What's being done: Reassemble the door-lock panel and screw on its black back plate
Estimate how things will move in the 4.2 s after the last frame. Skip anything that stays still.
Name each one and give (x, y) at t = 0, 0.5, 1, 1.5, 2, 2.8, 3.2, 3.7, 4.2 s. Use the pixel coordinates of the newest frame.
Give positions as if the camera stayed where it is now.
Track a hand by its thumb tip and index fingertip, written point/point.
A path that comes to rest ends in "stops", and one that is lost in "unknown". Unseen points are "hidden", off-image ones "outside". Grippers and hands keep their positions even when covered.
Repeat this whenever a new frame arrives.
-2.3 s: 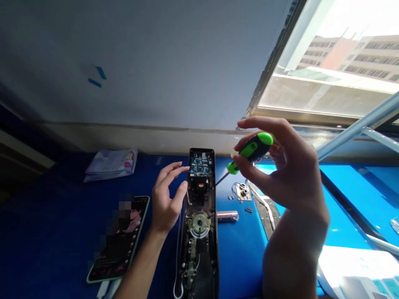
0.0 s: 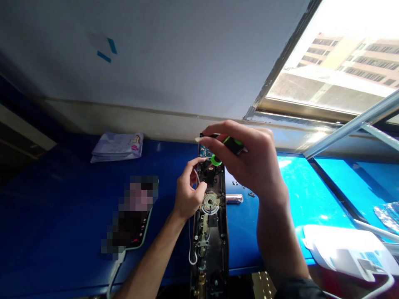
green and black screwdriver: (222, 154) (225, 154) (226, 153) (228, 155) (225, 155) (227, 151) stops
right hand: (206, 140)/(202, 139) (212, 142)/(206, 143) (220, 144)/(208, 135) (222, 145)/(207, 136) (223, 147)/(205, 132) (222, 149)/(208, 135) (225, 151)/(208, 130) (219, 152)/(210, 138) (224, 148)/(207, 128)

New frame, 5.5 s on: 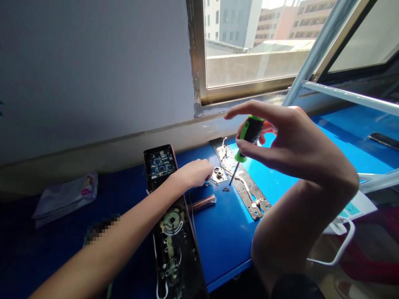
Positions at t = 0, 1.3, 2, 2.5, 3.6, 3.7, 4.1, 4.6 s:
green and black screwdriver: (244, 148) (228, 165) (231, 171) (211, 201) (205, 216) (204, 215) (202, 214) (210, 232)
left hand: (201, 178)/(206, 183) (201, 182)/(205, 185) (197, 176)/(203, 171) (157, 225)/(146, 201) (157, 227)/(153, 202) (157, 228)/(154, 203) (152, 230)/(154, 204) (153, 225)/(152, 200)
right hand: (240, 143)/(224, 122) (225, 160)/(207, 137) (226, 161)/(208, 138) (211, 191)/(211, 185) (208, 217)/(209, 221) (208, 216)/(209, 221) (203, 213)/(208, 219) (198, 199)/(202, 201)

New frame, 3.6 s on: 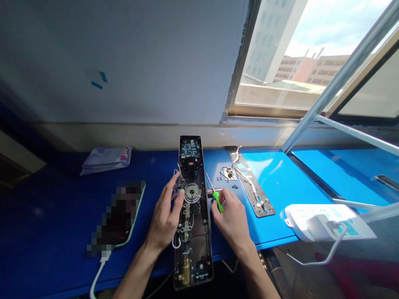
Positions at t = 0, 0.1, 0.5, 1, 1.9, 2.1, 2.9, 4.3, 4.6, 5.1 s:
green and black screwdriver: (216, 197) (216, 197) (215, 196) (217, 207) stops
black plastic bracket: (191, 168) (191, 168) (191, 168) (191, 168) (192, 169) (209, 172) (237, 192) stops
small square copper-coloured module: (191, 164) (191, 164) (191, 164) (191, 164) (191, 164) (191, 164) (191, 164) (190, 168) (190, 169) (224, 165)
left hand: (181, 191)/(179, 174) (181, 191)/(180, 174) (179, 190)/(180, 174) (180, 187)/(179, 172) (183, 168)/(185, 152) (195, 165)/(199, 150) (230, 198)/(226, 202) (183, 187)/(181, 170) (181, 187)/(180, 170) (205, 177)/(210, 171)
right hand: (218, 201)/(218, 204) (217, 201)/(218, 204) (213, 198)/(217, 203) (215, 181)/(217, 184) (196, 167)/(195, 174) (214, 169)/(211, 175) (242, 191)/(241, 197) (193, 169)/(190, 169) (191, 171)/(189, 176) (223, 165)/(224, 163)

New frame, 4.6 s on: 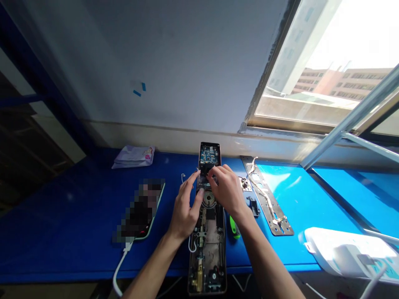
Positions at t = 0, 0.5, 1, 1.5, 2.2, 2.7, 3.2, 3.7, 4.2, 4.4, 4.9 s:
green and black screwdriver: (233, 223) (233, 223) (233, 223) (233, 223) (233, 223) (233, 223) (233, 223) (233, 223) (230, 213) (243, 189) (249, 126)
small square copper-coloured module: (209, 174) (242, 174) (253, 180) (237, 173) (230, 175) (229, 177) stops
left hand: (200, 190)/(199, 174) (225, 184)/(230, 178) (244, 205)/(243, 209) (237, 189)/(236, 191) (229, 172)/(231, 174) (228, 173)/(231, 173) (199, 167)/(198, 155) (200, 175)/(198, 164) (201, 176)/(196, 165) (201, 176)/(197, 164) (190, 161)/(191, 151)
right hand: (210, 176)/(208, 180) (241, 174)/(242, 172) (249, 180)/(251, 181) (232, 175)/(233, 172) (226, 176)/(226, 172) (226, 177)/(226, 174) (225, 161)/(222, 160) (221, 161)/(221, 163) (232, 213)/(234, 208) (240, 189)/(243, 190) (244, 120)/(254, 107)

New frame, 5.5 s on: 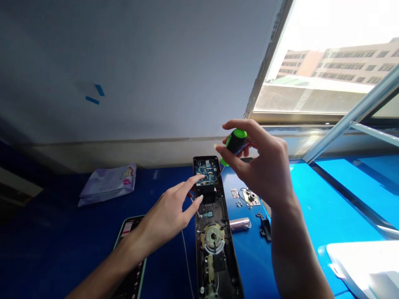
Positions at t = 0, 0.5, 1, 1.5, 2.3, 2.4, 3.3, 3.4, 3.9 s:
green and black screwdriver: (229, 153) (239, 155) (242, 158) (246, 165) (249, 165) (249, 164) (239, 168) (243, 169) (244, 176)
left hand: (201, 196)/(205, 176) (203, 195)/(202, 173) (204, 202)/(209, 185) (207, 208)/(211, 183) (207, 174)/(198, 156) (206, 175)/(196, 158) (202, 190)/(201, 172) stops
right hand: (221, 149)/(222, 133) (228, 142)/(242, 143) (231, 153)/(241, 147) (234, 157)/(245, 154) (238, 157)/(248, 157) (236, 157)/(248, 157) (218, 148)/(244, 166) (220, 144)/(251, 167) (222, 157)/(244, 173)

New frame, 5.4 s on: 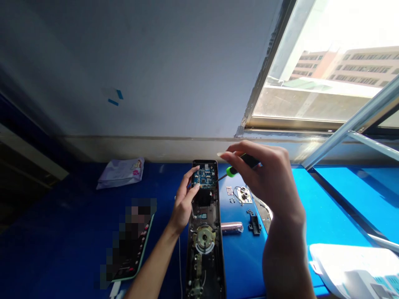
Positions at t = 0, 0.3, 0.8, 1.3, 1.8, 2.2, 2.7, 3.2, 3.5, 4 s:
green and black screwdriver: (238, 168) (235, 165) (237, 169) (236, 170) (239, 167) (235, 169) (235, 167) (241, 161) (271, 156) (301, 171)
left hand: (198, 183)/(198, 168) (198, 183)/(197, 168) (199, 183)/(199, 168) (199, 183)/(199, 168) (195, 171)/(195, 159) (197, 182)/(195, 166) (201, 189)/(201, 173) (202, 190)/(202, 172) (223, 182)/(226, 175) (240, 192)/(238, 196)
right hand: (226, 157)/(224, 158) (225, 160)/(220, 148) (226, 157)/(223, 155) (229, 158)/(222, 150) (234, 164)/(221, 142) (229, 166)/(220, 144) (226, 163)/(226, 153) (238, 160)/(234, 147) (270, 154)/(275, 140) (301, 165)/(295, 153)

